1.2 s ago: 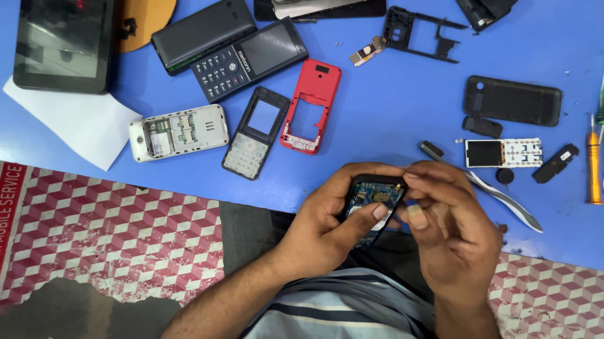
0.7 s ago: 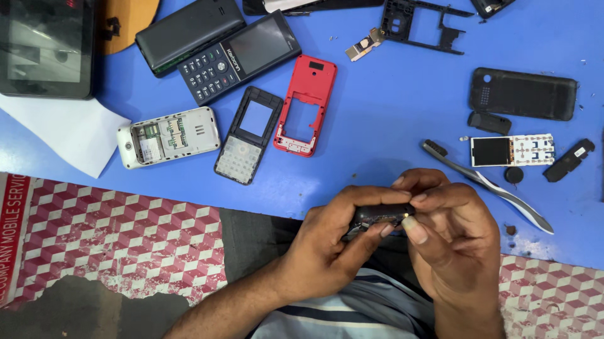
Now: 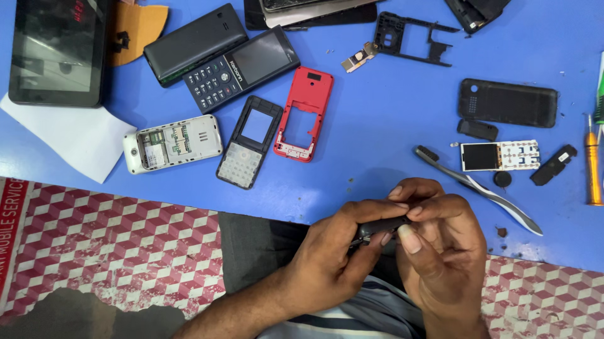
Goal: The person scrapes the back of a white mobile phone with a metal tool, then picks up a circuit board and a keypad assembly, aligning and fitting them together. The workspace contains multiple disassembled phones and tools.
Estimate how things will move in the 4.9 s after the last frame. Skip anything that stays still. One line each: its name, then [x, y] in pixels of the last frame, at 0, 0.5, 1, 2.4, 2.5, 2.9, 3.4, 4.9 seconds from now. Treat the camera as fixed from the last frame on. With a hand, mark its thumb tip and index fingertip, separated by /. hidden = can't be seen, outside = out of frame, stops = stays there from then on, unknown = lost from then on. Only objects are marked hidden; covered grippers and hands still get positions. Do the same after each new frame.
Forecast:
black phone housing with blue circuit board: [379, 230] [383, 244] [377, 242] [384, 238] [384, 239] [377, 241] [372, 245] [400, 285]
left hand: [386, 239]/[394, 207] [384, 251]/[407, 223] [387, 251]/[397, 217] [371, 254]/[400, 209] [373, 253]/[401, 210] [386, 250]/[399, 214] [389, 249]/[392, 213] [400, 288]/[419, 253]
right hand: [405, 237]/[415, 221] [408, 247]/[419, 231] [414, 262]/[419, 235] [400, 240]/[410, 231] [398, 239]/[410, 234] [398, 242]/[415, 236] [411, 244]/[409, 222] [419, 272]/[435, 273]

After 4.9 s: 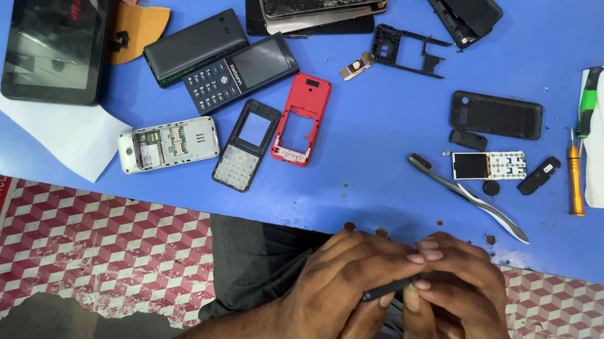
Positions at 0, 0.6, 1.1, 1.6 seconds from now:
left hand: [389, 291]/[408, 256] [376, 274]/[403, 258] [389, 284]/[401, 259] [393, 282]/[399, 262]
right hand: [406, 276]/[422, 277] [414, 291]/[460, 265] [416, 290]/[436, 257] [418, 286]/[436, 261]

